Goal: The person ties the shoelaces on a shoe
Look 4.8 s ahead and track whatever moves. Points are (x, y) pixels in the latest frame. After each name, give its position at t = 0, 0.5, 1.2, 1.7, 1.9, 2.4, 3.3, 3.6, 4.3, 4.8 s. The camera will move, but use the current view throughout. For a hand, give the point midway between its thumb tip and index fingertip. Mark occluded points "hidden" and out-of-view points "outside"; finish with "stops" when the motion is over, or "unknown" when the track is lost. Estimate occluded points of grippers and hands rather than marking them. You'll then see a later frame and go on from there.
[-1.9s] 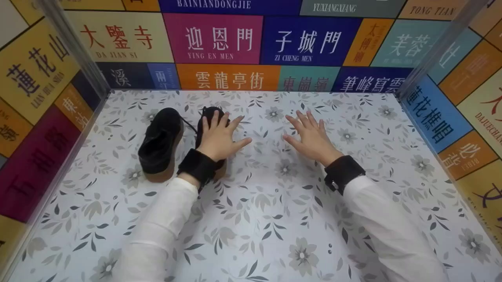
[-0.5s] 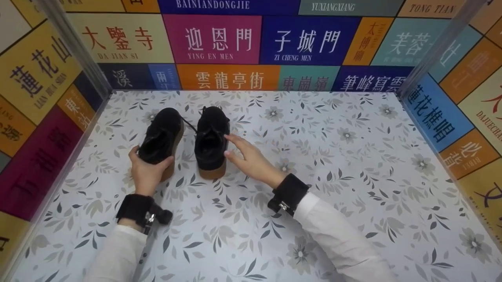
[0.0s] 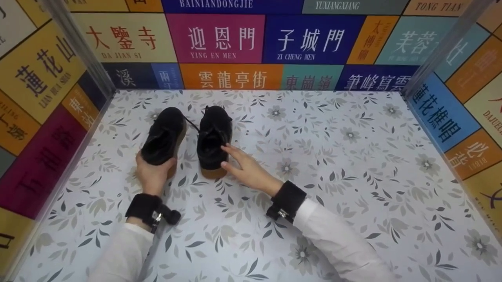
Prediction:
black lace-up shoe: (164, 139) (164, 135) (165, 133) (167, 123) (171, 122) (187, 116) (251, 110) (272, 118) (278, 141) (274, 161)
left hand: (164, 151) (165, 144) (165, 140) (166, 135) (171, 134) (186, 132) (253, 133) (277, 143) (286, 166) (284, 184)
right hand: (228, 151) (229, 148) (230, 147) (220, 143) (210, 142) (206, 135) (264, 144) (286, 151) (292, 172) (289, 189)

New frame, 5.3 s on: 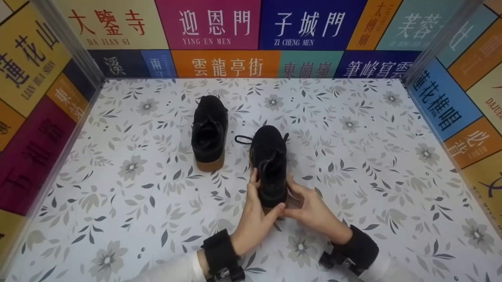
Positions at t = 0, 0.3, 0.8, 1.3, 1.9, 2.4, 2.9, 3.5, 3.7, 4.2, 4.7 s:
left hand: (276, 183) (273, 184) (274, 188) (271, 192) (260, 167) (262, 153) (264, 145) (267, 141) (268, 142) (273, 152) (269, 160)
right hand: (285, 191) (284, 191) (286, 196) (289, 194) (299, 164) (290, 141) (291, 137) (295, 137) (295, 139) (292, 143) (300, 141)

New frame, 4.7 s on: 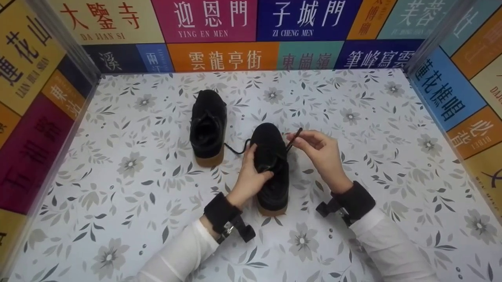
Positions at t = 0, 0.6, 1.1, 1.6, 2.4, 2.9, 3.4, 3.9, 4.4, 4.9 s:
left hand: (269, 155) (267, 154) (265, 155) (261, 154) (263, 155) (265, 156) (266, 156) (267, 148) (264, 140) (265, 131)
right hand: (300, 135) (304, 141) (296, 143) (298, 141) (316, 132) (320, 137) (320, 139) (304, 139) (297, 135) (295, 128)

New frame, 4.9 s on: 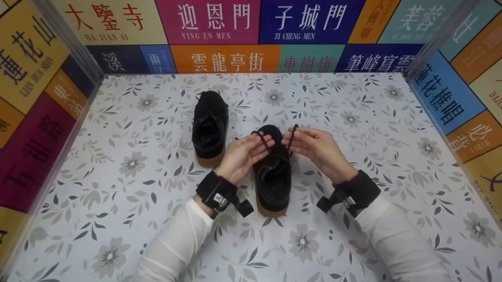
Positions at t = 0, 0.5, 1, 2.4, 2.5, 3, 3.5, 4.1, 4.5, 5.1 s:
left hand: (266, 132) (265, 120) (269, 106) (291, 87) (291, 87) (295, 96) (288, 104) (270, 110) (274, 118) (277, 122)
right hand: (296, 129) (294, 122) (290, 117) (272, 125) (272, 125) (273, 128) (274, 128) (279, 124) stops

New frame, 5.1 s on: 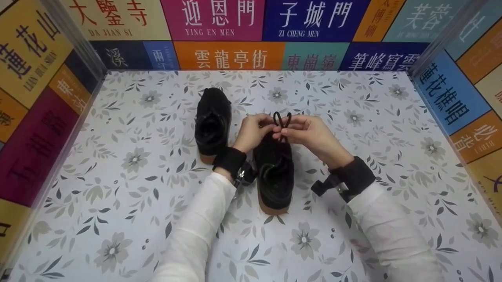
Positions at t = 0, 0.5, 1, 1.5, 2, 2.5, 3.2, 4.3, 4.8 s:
left hand: (281, 120) (270, 112) (264, 113) (275, 141) (281, 155) (283, 156) (277, 144) (261, 145) (237, 156)
right hand: (285, 125) (285, 125) (286, 122) (288, 123) (286, 124) (286, 125) (287, 127) (291, 126) (294, 130)

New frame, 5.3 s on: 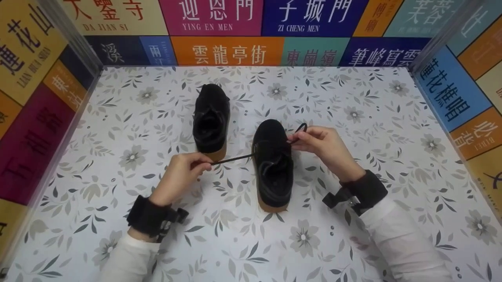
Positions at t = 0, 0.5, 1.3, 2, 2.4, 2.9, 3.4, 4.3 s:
left hand: (218, 162) (203, 164) (191, 168) (205, 176) (206, 176) (243, 159) (262, 155) (267, 145)
right hand: (300, 132) (310, 138) (320, 147) (314, 147) (311, 148) (310, 143) (300, 134) (295, 127)

